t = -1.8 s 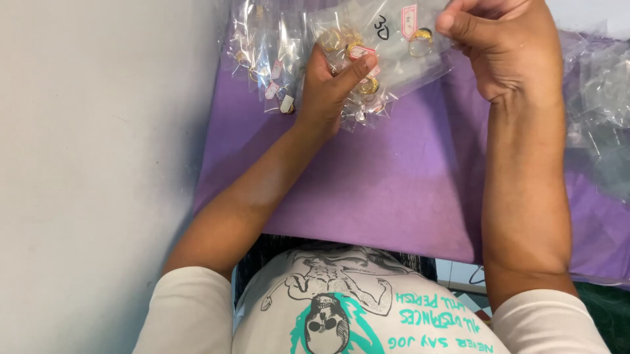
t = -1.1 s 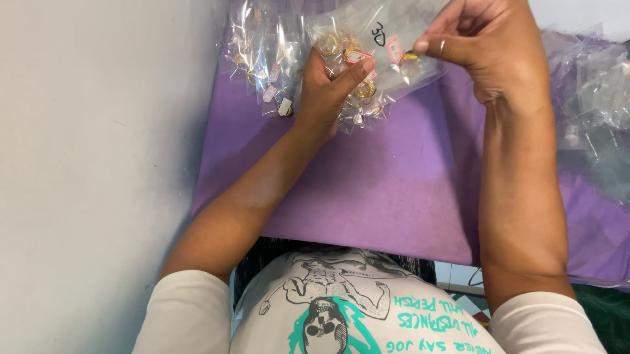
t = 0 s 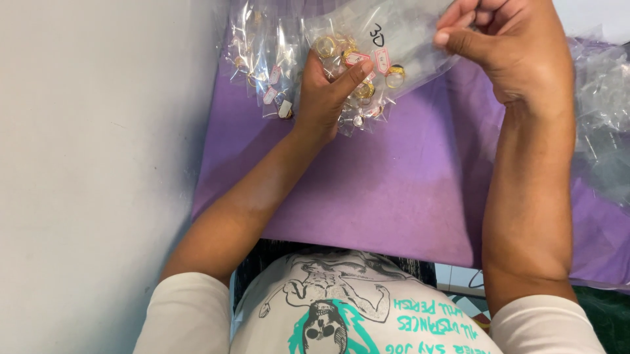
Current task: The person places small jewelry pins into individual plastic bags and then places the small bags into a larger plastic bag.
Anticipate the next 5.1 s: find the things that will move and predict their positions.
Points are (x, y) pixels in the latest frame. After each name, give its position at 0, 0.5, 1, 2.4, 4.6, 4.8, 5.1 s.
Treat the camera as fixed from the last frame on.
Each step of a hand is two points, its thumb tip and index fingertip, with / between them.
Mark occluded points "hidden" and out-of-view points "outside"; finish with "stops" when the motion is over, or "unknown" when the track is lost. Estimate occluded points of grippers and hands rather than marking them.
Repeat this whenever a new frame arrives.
large clear bag of rings marked 30: (378, 45) (384, 47) (386, 50) (368, 32) (393, 41) (392, 43) (392, 37)
gold ring with pink tag: (395, 76) (391, 86) (386, 92) (368, 78) (377, 86) stops
small clear plastic sleeve: (441, 29) (442, 39) (436, 46) (461, 5) hidden hidden hidden
left hand: (370, 64)/(349, 43) (377, 70)/(353, 43) (380, 77)/(354, 42) (366, 64)/(335, 31) (375, 73)/(348, 36) (370, 66)/(347, 35) (364, 56)/(350, 37)
right hand: (434, 39)/(442, 26) (427, 58)/(439, 45) (417, 64)/(427, 50) outside outside outside outside

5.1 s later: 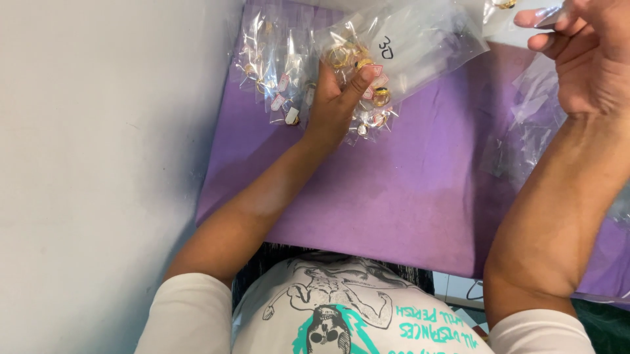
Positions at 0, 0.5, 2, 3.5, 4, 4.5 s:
large clear bag of rings marked 30: (398, 51) (391, 57) (385, 67) (395, 75) (371, 52) (489, 44)
gold ring with pink tag: (380, 96) (382, 97) (369, 106) (381, 115) hidden hidden
small clear plastic sleeve: (520, 20) (498, 39) (427, 38) (413, 51) hidden hidden
gold ring with pink tag: (505, 4) (475, 37) (400, 47) (363, 73) hidden hidden
left hand: (371, 69)/(358, 50) (370, 72)/(359, 46) (375, 74)/(351, 53) (391, 90)/(364, 56) (350, 65)/(363, 49) (394, 94)/(388, 45)
right hand: (576, 3)/(571, 22) (538, 24)/(529, 30) (437, 49)/(444, 40) (408, 70)/(419, 54) (410, 82)/(413, 30) (517, 44)/(544, 38)

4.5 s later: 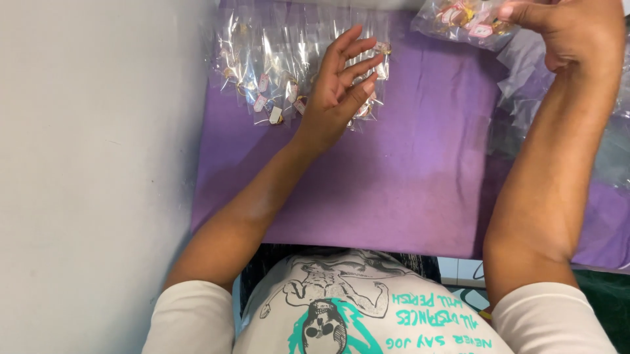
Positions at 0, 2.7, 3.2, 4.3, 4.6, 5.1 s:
large clear bag of rings marked 30: (468, 18) hidden hidden (427, 49) stops
crinkled large clear numbered bag: hidden (411, 76) (399, 87) (394, 86) (393, 89) (393, 95)
bundle of empty clear sleeves: hidden (409, 69) (399, 79) (391, 77) (389, 82) (398, 90)
left hand: (371, 81)/(359, 31) (360, 74)/(367, 74) (366, 75)/(377, 54) (359, 66)/(369, 50) (360, 70)/(373, 54) (365, 76)/(376, 63)
right hand: (496, 15)/(524, 5) (470, 9)/outside (438, 92)/(432, 45) (441, 97)/(427, 63) (445, 97)/(430, 64) (430, 81)/(416, 61)

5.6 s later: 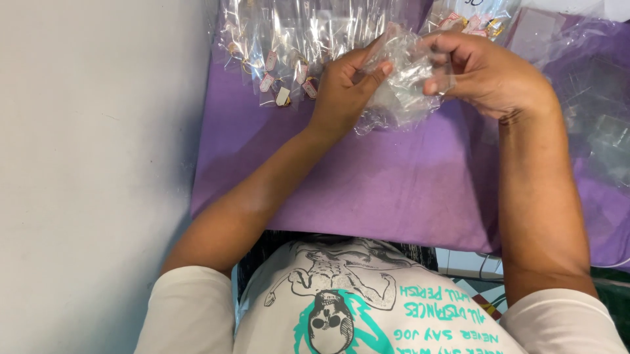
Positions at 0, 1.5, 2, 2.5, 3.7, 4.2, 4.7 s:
crinkled large clear numbered bag: (402, 84) (425, 86) (428, 88) (424, 87) (415, 82) (428, 81) (427, 77)
bundle of empty clear sleeves: (408, 79) hidden hidden (612, 67) (612, 67) (612, 67) hidden
left hand: (390, 65)/(389, 30) (365, 43)/(382, 27) (370, 46)/(388, 29) (369, 43)/(387, 24) (376, 47)/(395, 30) (362, 33)/(380, 15) (353, 30)/(379, 8)

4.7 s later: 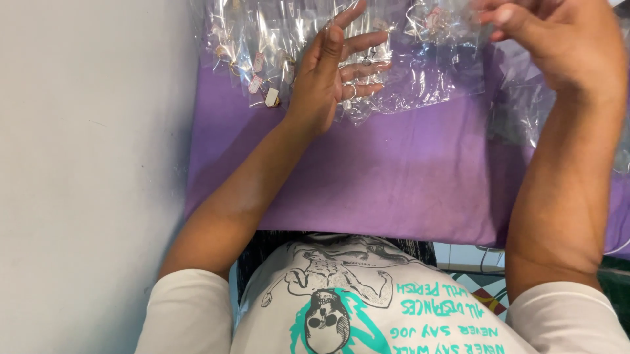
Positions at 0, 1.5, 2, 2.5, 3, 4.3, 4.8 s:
crinkled large clear numbered bag: (411, 74) (399, 32) (363, 18) (359, 36) (363, 46) (396, 43) (395, 42)
small clear plastic sleeve: hidden hidden (365, 69) (370, 86) (403, 40) hidden hidden
gold ring with pink tag: hidden hidden (359, 97) (359, 112) (390, 66) hidden hidden
left hand: (335, 30)/(361, 8) (380, 75)/(365, 9) (276, 11)/outside (275, 8)/outside (279, 8)/outside (321, 24)/(352, 12) (319, 21)/(351, 10)
right hand: (495, 6)/(492, 5) outside outside (385, 66)/(374, 46) (413, 23)/(419, 23) unknown

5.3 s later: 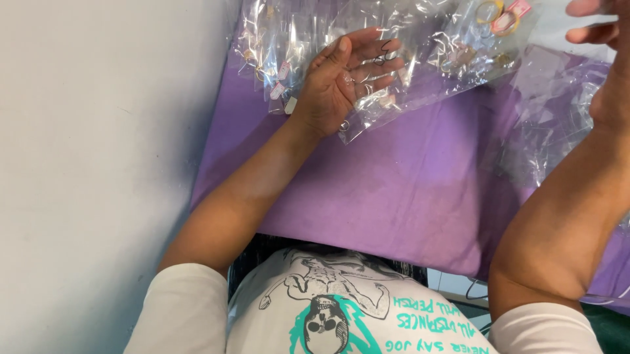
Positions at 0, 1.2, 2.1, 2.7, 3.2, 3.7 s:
crinkled large clear numbered bag: (418, 69) (424, 82) (430, 85) (436, 90) (445, 91) (436, 88)
small clear plastic sleeve: (527, 15) (445, 74) (508, 43) (515, 34) (535, 36) (522, 39)
gold ring with pink tag: (497, 17) (382, 101) (372, 105) (378, 104) (384, 106) (377, 103)
left hand: (348, 40)/(379, 34) (375, 60)/(410, 42) (384, 73)/(401, 44) (357, 47)/(404, 45) (360, 49)/(411, 45) (353, 45)/(401, 40)
right hand: outside (462, 70)/(464, 63) (520, 18)/(558, 35) (526, 17)/(545, 18) (565, 15)/(565, 25) (528, 27)/(569, 13)

